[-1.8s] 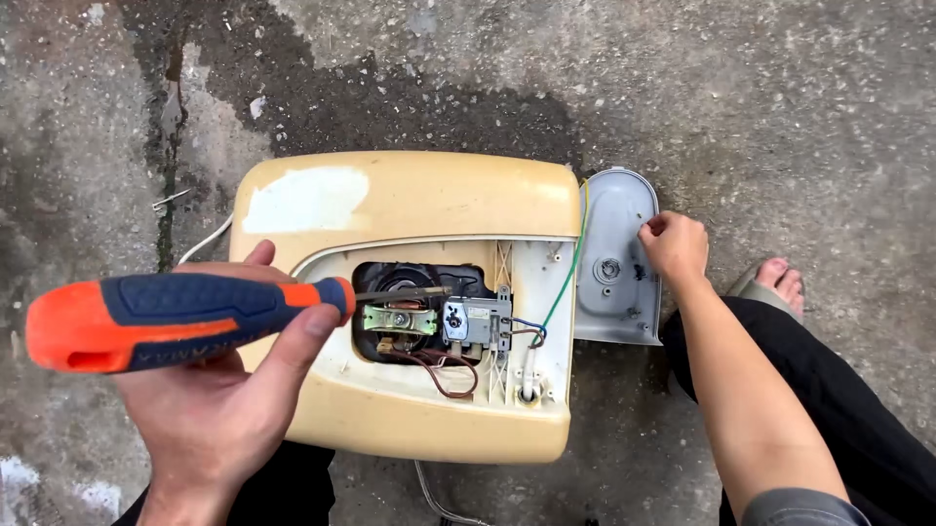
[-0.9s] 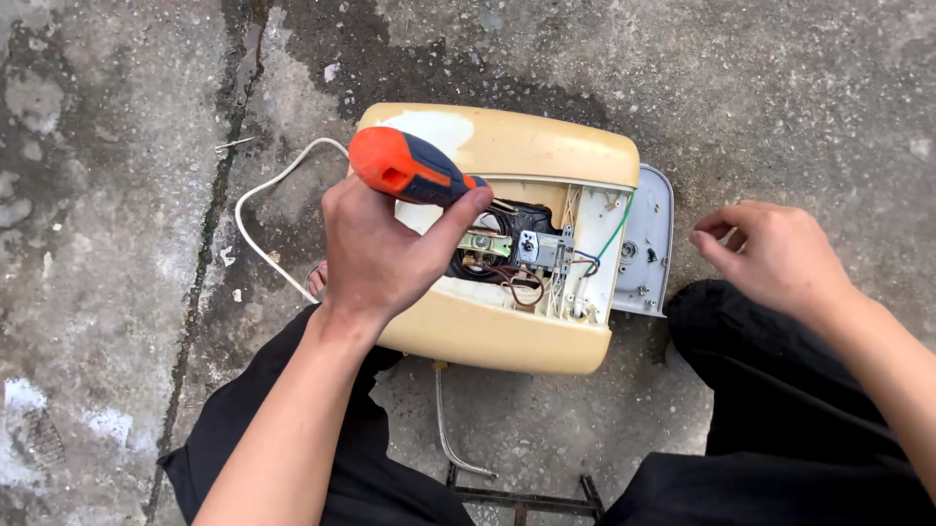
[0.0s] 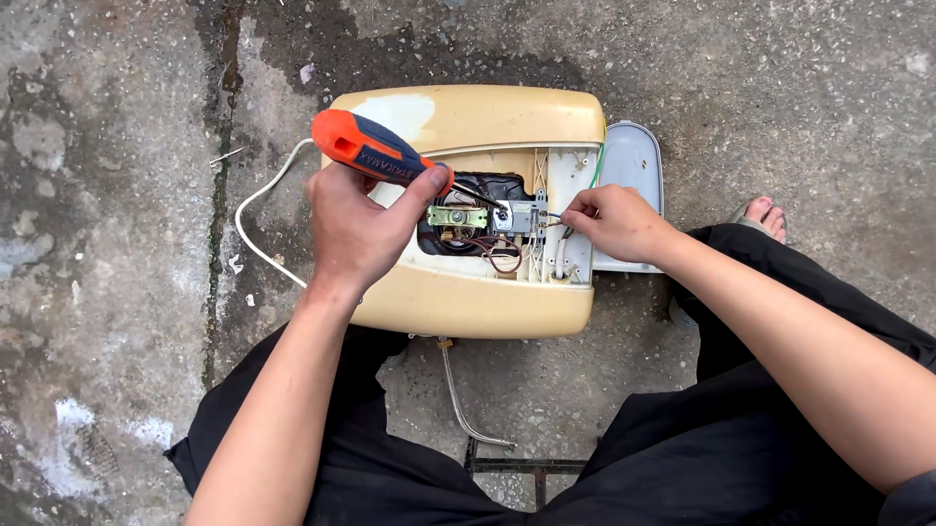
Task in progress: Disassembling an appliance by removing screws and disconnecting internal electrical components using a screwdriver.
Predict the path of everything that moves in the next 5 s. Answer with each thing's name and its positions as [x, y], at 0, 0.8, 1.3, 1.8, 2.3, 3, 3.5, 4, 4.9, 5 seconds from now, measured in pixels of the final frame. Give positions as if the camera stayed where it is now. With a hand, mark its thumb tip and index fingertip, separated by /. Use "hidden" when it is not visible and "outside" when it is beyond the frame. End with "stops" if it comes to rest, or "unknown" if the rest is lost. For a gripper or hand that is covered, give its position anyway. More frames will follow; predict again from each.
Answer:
orange and navy screwdriver: [388, 158] [399, 151] [399, 155] [394, 161] [436, 190] [528, 240] [576, 257] [580, 241] [574, 238] [568, 245]
left hand: [436, 179]/[414, 171] [451, 171]/[428, 162] [441, 173]/[423, 167] [439, 184]/[415, 178] [471, 222]/[451, 205] [539, 254]/[526, 238] [576, 254]/[544, 257] [578, 285]/[584, 256] [582, 273]/[570, 247] [565, 279]/[567, 246]
right hand: [571, 218]/[571, 225] [571, 229]/[591, 242] [559, 229]/[565, 214] [527, 261]/[517, 200] [554, 280]/[527, 212] [592, 243]/[582, 201] [561, 291]/[580, 253] [570, 260]/[604, 240] [554, 255]/[576, 218] [582, 271]/[553, 234]

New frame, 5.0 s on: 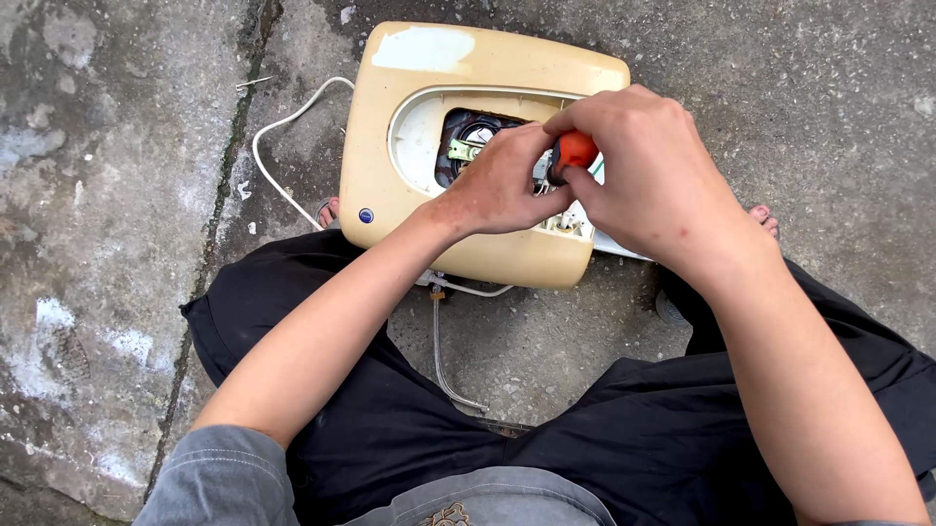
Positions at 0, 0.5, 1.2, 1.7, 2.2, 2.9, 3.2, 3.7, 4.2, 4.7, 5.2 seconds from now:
orange and navy screwdriver: [572, 155] [575, 158] [578, 163] [580, 168] [584, 160] [598, 160] [588, 164] [586, 168] [589, 170] [579, 173] [569, 165]
left hand: [564, 194]/[570, 164] [564, 192]/[578, 148] [577, 200]/[578, 164] [576, 204]/[587, 154] [572, 199]/[592, 145] [576, 192]/[589, 144] [575, 199]/[594, 153] [577, 200]/[587, 158] [573, 200]/[590, 158] [576, 205]/[594, 152] [567, 201]/[592, 134]
right hand: [582, 174]/[560, 134] [595, 184]/[565, 129] [579, 170]/[598, 153] [587, 181]/[593, 150] [610, 182]/[583, 140] [592, 175]/[609, 137] [607, 190]/[587, 154] [594, 201]/[579, 147] [604, 195]/[579, 153] [605, 201]/[567, 156] [614, 187]/[554, 138]

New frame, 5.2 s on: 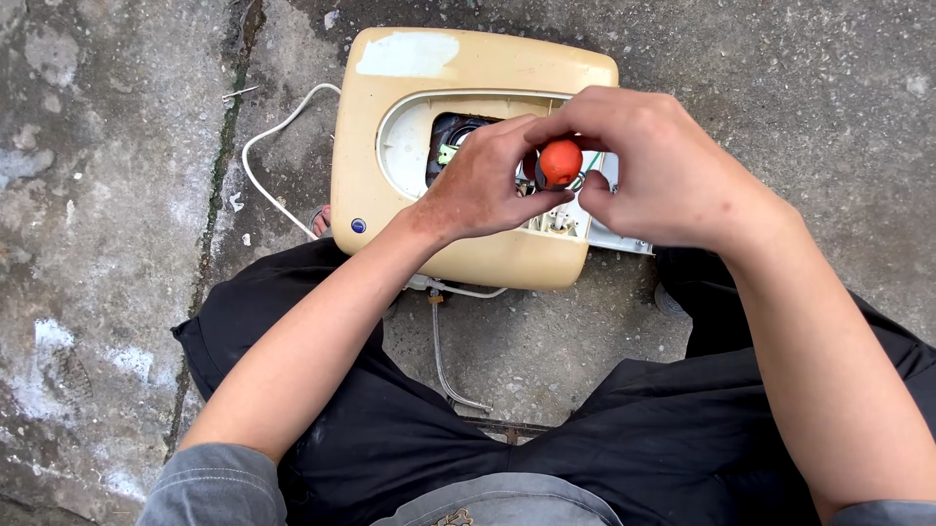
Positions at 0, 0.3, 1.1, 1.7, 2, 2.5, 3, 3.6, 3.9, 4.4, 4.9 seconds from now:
orange and navy screwdriver: [557, 165] [524, 172] [449, 123] [375, 110] [359, 101] [360, 105] [362, 105] [377, 107] [375, 106] [380, 106] [366, 97]
left hand: [557, 202]/[579, 132] [554, 180]/[514, 160] [495, 121]/[438, 124] [420, 112]/[364, 113] [404, 100]/[347, 107] [396, 104]/[350, 108] [397, 102]/[350, 106] [413, 107]/[365, 106] [414, 104]/[364, 103] [417, 102]/[368, 103] [407, 102]/[365, 103]
right hand: [603, 186]/[540, 139] [554, 214]/[559, 199] [550, 198]/[552, 195] [544, 194]/[545, 188] [544, 191]/[549, 183] [548, 193]/[548, 180] [550, 191]/[548, 184] [549, 192]/[545, 182] stops

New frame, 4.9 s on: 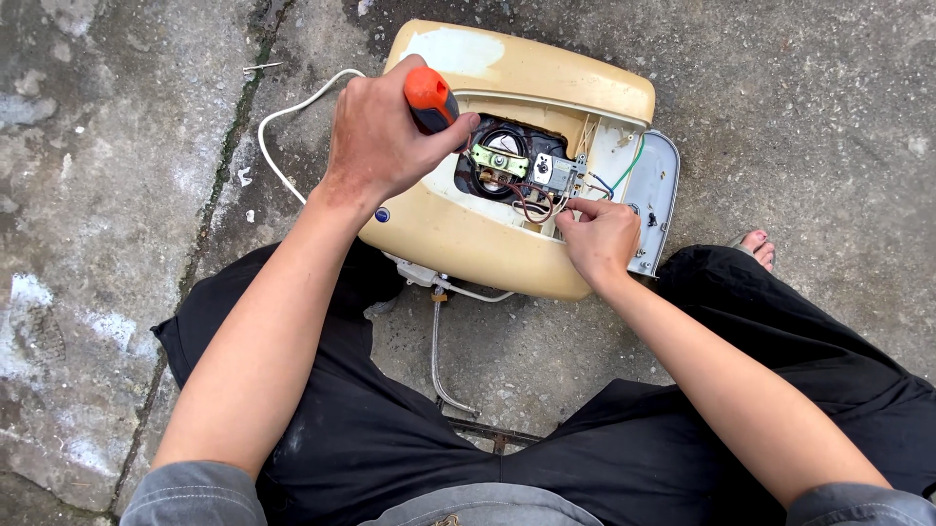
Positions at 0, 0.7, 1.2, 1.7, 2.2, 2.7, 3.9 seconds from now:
orange and navy screwdriver: [433, 105] [414, 108] [418, 111] [420, 113] [425, 115] [425, 115] [433, 122]
left hand: [470, 115]/[431, 111] [450, 113]/[416, 112] [454, 116]/[418, 116] [454, 122]/[421, 121] [464, 130]/[424, 122] stops
right hand: [569, 216]/[568, 206] [576, 214]/[577, 209] [578, 215]/[577, 208] [569, 222]/[578, 208] [575, 217]/[573, 213] [574, 220]/[578, 211] [683, 178]/[687, 188]

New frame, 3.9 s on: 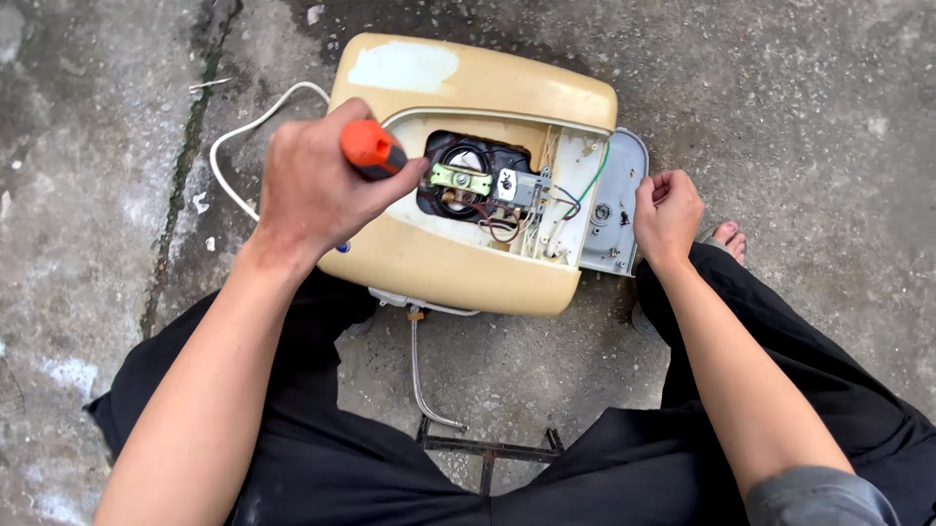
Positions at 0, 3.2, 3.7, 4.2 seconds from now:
orange and navy screwdriver: [379, 153] [519, 144] [526, 147] [535, 131]
left hand: [418, 160]/[373, 162] [552, 154]/[523, 142] [559, 156]/[527, 138] [547, 152]/[528, 124]

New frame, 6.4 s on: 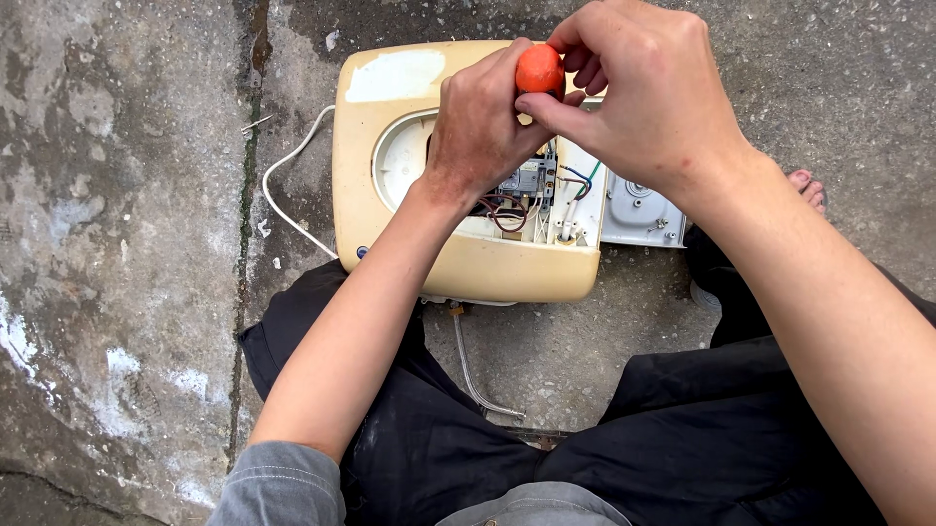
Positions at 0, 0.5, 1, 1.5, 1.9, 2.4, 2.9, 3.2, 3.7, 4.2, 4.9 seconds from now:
orange and navy screwdriver: [540, 75] [546, 69] [548, 72] [573, 68] [575, 65] [572, 63] [559, 72] [569, 82] [590, 92] [546, 97] [573, 84]
left hand: [576, 102]/[548, 78] [579, 101]/[550, 72] [555, 126]/[547, 79] [579, 118]/[561, 81] [577, 119]/[569, 62] [579, 112]/[561, 66] [566, 120]/[563, 63] [564, 127]/[566, 87] [557, 133]/[574, 100] [554, 135]/[549, 105] [564, 128]/[564, 70]
right hand: [539, 93]/[557, 56] [538, 86]/[559, 47] [531, 92]/[565, 61] [558, 74]/[567, 26] [547, 74]/[577, 16] [553, 64]/[581, 38] [552, 91]/[560, 45] [547, 98]/[561, 43] [554, 104]/[564, 26] [551, 120]/[559, 48] [565, 110]/[560, 50]

